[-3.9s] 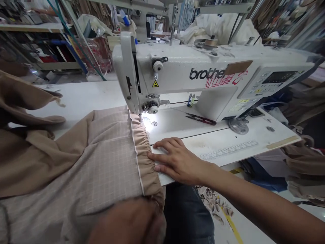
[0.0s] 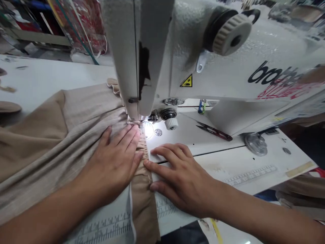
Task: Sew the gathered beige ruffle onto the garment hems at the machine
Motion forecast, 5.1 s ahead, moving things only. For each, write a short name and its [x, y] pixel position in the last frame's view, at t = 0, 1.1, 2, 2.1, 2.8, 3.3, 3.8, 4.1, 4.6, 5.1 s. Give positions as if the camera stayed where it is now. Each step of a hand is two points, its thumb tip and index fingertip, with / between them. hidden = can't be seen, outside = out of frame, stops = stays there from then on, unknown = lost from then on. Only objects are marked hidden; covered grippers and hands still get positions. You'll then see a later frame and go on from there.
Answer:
gathered beige ruffle strip: [141, 168] [140, 158] [140, 158] [140, 158] [140, 160] [141, 155] [143, 153] [143, 170] [141, 169] [139, 170]
beige checked garment panel: [71, 139] [72, 135] hidden hidden [30, 174] stops
left hand: [140, 151]/[141, 131] [141, 162]/[143, 143] unknown
right hand: [151, 184]/[144, 164] [145, 159]/[139, 142] outside unknown

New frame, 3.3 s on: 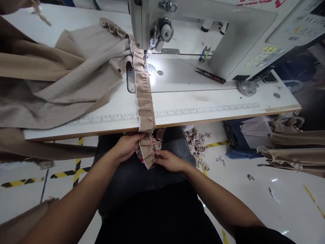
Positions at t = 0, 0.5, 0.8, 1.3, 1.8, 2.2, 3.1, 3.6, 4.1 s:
gathered beige ruffle strip: [144, 98] [145, 96] [145, 98] [144, 94] [142, 92] stops
beige checked garment panel: hidden hidden hidden hidden outside outside [72, 149] [19, 154] [22, 147]
left hand: [147, 133]/[150, 135] [146, 126]/[150, 127] [145, 128]/[148, 129] [145, 139]/[151, 140] [98, 162]/[95, 156] outside outside/[54, 144] outside outside/[2, 164]
right hand: [151, 160]/[149, 163] [150, 165]/[149, 166] [145, 171]/[145, 185] [155, 154]/[150, 143] [156, 152]/[153, 145] [88, 184]/[85, 176] [93, 134]/[97, 117] [96, 141]/[94, 146] [85, 160]/[83, 161]

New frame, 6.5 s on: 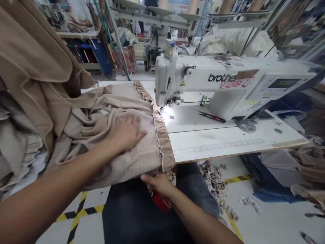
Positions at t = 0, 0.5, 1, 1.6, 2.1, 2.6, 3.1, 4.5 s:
gathered beige ruffle strip: [161, 132] [161, 132] [162, 133] [165, 138] [164, 133] [166, 135] [168, 136] [159, 132]
beige checked garment panel: [114, 150] [123, 164] [122, 155] [121, 150] [123, 151] [123, 158] [136, 143] [124, 132]
left hand: [145, 130]/[140, 120] [152, 131]/[152, 121] [152, 128]/[150, 122] [155, 126]/[151, 119] [155, 128]/[154, 120] [154, 130]/[151, 122] [159, 121]/[166, 115] [151, 124]/[160, 122]
right hand: [140, 174]/[140, 166] [164, 208]/[164, 206] [173, 182]/[172, 174] [172, 192]/[168, 188] [181, 199]/[176, 190] [164, 122]/[166, 126] [168, 127]/[167, 125] [165, 125]/[160, 121]

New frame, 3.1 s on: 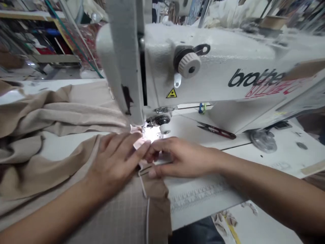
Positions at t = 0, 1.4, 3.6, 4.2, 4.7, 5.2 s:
gathered beige ruffle strip: [154, 178] [141, 163] [148, 165] [148, 169] [148, 207] [150, 215]
beige checked garment panel: [96, 200] [78, 175] [86, 189] [60, 222] [60, 222] [66, 218]
left hand: [137, 152]/[148, 142] [125, 158]/[142, 151] [135, 150]/[146, 141] [146, 224]/[151, 189] outside outside
right hand: [150, 171]/[149, 165] [149, 156]/[143, 144] unknown

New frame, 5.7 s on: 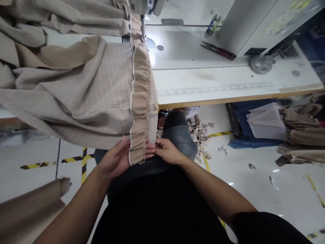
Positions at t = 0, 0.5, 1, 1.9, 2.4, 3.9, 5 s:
gathered beige ruffle strip: [141, 91] [141, 95] [141, 86] [140, 70] [139, 62] [141, 72] [136, 68]
beige checked garment panel: [86, 91] [81, 98] [72, 92] [73, 59] [74, 38] [86, 46] [48, 56]
left hand: [127, 135]/[149, 140] [138, 138]/[146, 135] [134, 120]/[143, 120] unknown
right hand: [146, 149]/[145, 149] [145, 157]/[142, 152] [151, 169]/[143, 161] [164, 82]/[151, 69] [153, 80]/[144, 75] [147, 60]/[141, 54] [166, 62]/[160, 61]

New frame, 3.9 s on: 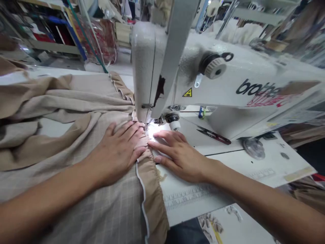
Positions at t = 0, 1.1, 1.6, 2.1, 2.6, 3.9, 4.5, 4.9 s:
gathered beige ruffle strip: [146, 161] [145, 185] [147, 185] [147, 170] [147, 166] [137, 167] [146, 150] [147, 161]
beige checked garment panel: [86, 176] outside [42, 219] [64, 197] [79, 181] [77, 163] [82, 159] [79, 164]
left hand: [143, 148]/[143, 131] outside unknown
right hand: [156, 161]/[148, 146] [177, 164]/[170, 160] [161, 223]/[145, 190] [159, 212]/[149, 186] [157, 196]/[149, 173] [149, 162]/[147, 151] [158, 161]/[148, 150] [156, 169]/[149, 157]

